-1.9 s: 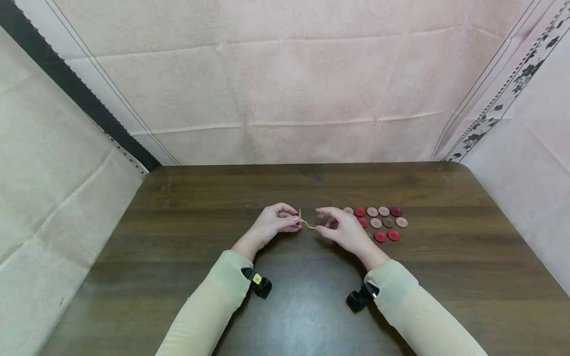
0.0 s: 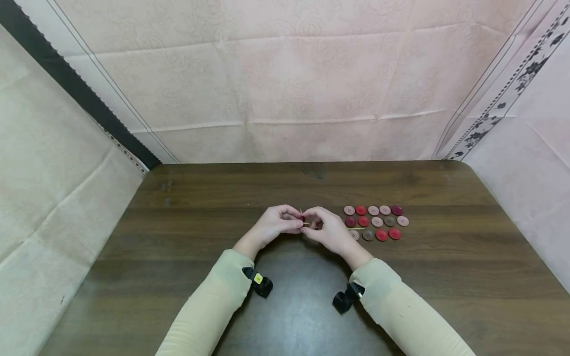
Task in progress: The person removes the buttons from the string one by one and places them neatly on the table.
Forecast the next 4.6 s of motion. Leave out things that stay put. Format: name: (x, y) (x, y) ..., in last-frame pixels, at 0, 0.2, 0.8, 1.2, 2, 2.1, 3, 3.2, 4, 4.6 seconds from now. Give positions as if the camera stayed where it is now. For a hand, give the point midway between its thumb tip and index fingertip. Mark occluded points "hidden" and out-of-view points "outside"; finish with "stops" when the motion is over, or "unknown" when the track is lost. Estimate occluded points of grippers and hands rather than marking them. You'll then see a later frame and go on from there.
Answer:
yellow string: (308, 224) (308, 224) (310, 222) (313, 221) (314, 219) (314, 219) (322, 219) (324, 218) stops
dark red button: (302, 219) (303, 219) (318, 217) (321, 216) (327, 212) (327, 212) (341, 212) (344, 212) (359, 213) (365, 215)
right hand: (300, 223) (301, 223) (315, 219) (319, 218) (323, 215) (325, 215) (339, 216) (342, 216) (357, 217) (363, 218)

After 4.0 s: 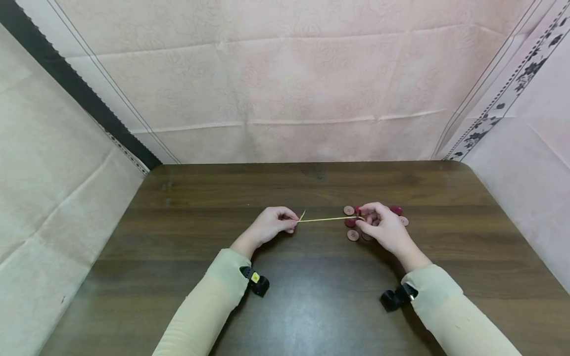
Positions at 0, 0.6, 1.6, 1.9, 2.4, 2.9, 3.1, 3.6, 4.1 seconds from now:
dark red button: (359, 213) (365, 215) (386, 217) (392, 218) (403, 222) (410, 226) (410, 227) (409, 231) (408, 233)
right hand: (356, 217) (363, 218) (383, 219) (390, 220) (401, 223) (406, 227) (407, 227) (407, 233) (406, 234)

